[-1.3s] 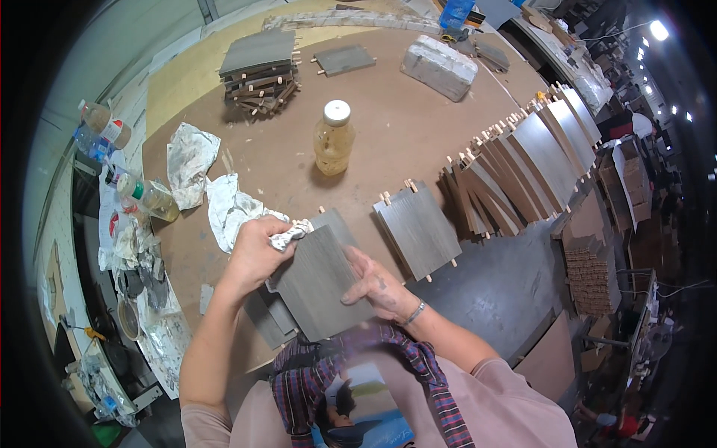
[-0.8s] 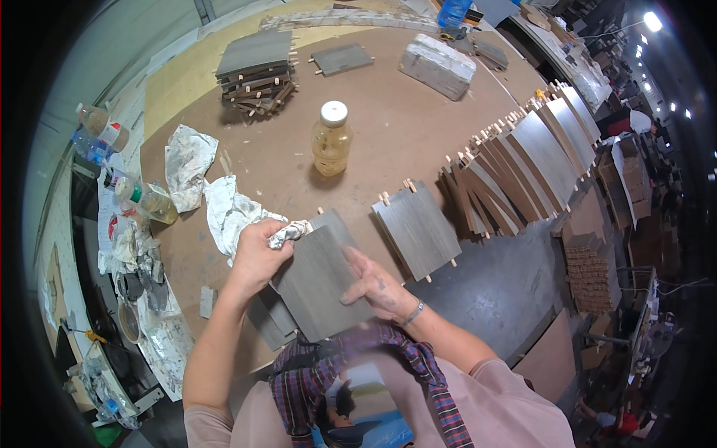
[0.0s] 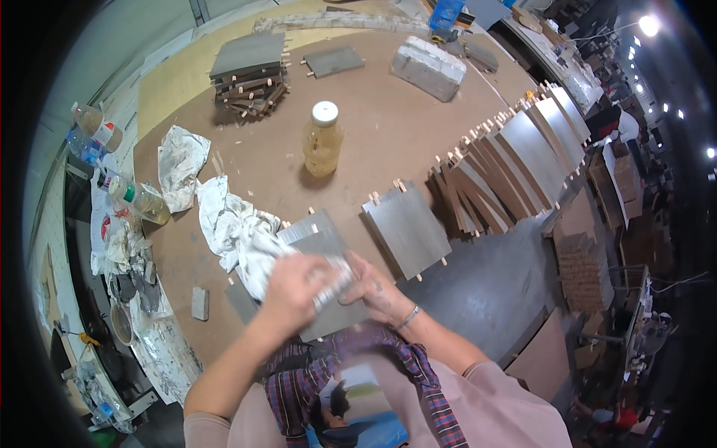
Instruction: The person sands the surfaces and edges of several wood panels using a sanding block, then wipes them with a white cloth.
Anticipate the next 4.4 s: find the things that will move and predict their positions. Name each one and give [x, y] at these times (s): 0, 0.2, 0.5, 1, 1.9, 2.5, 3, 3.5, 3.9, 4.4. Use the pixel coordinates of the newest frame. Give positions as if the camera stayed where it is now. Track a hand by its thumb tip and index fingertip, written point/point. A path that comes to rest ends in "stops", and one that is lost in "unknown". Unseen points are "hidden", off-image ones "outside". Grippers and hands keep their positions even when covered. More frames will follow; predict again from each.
grey wood panel with dowels: [317, 280] [318, 277] [318, 280] [321, 280] [318, 280] [332, 267] [341, 274] [343, 277] [382, 235] [411, 218]
crumpled white cloth: [280, 264] [281, 268] [307, 231] [313, 234] [305, 230] [258, 241] [281, 232] [278, 234] [250, 243] [251, 308]
left hand: [316, 281]/[331, 264] [325, 280]/[339, 267] [318, 254]/[310, 220] [319, 253]/[311, 223] [300, 234]/[301, 216] [258, 229]/[259, 205] [304, 266]/[299, 220] [308, 262]/[304, 228] [219, 216]/[228, 195] [248, 290]/[243, 272]
right hand: [342, 302]/[323, 254] [342, 297]/[325, 251] [341, 301]/[321, 249] [340, 302]/[323, 251] [343, 302]/[321, 250] [363, 283]/[347, 232] [366, 286]/[349, 241] [369, 289]/[348, 249] [408, 247]/[403, 212] [340, 267]/[346, 237]

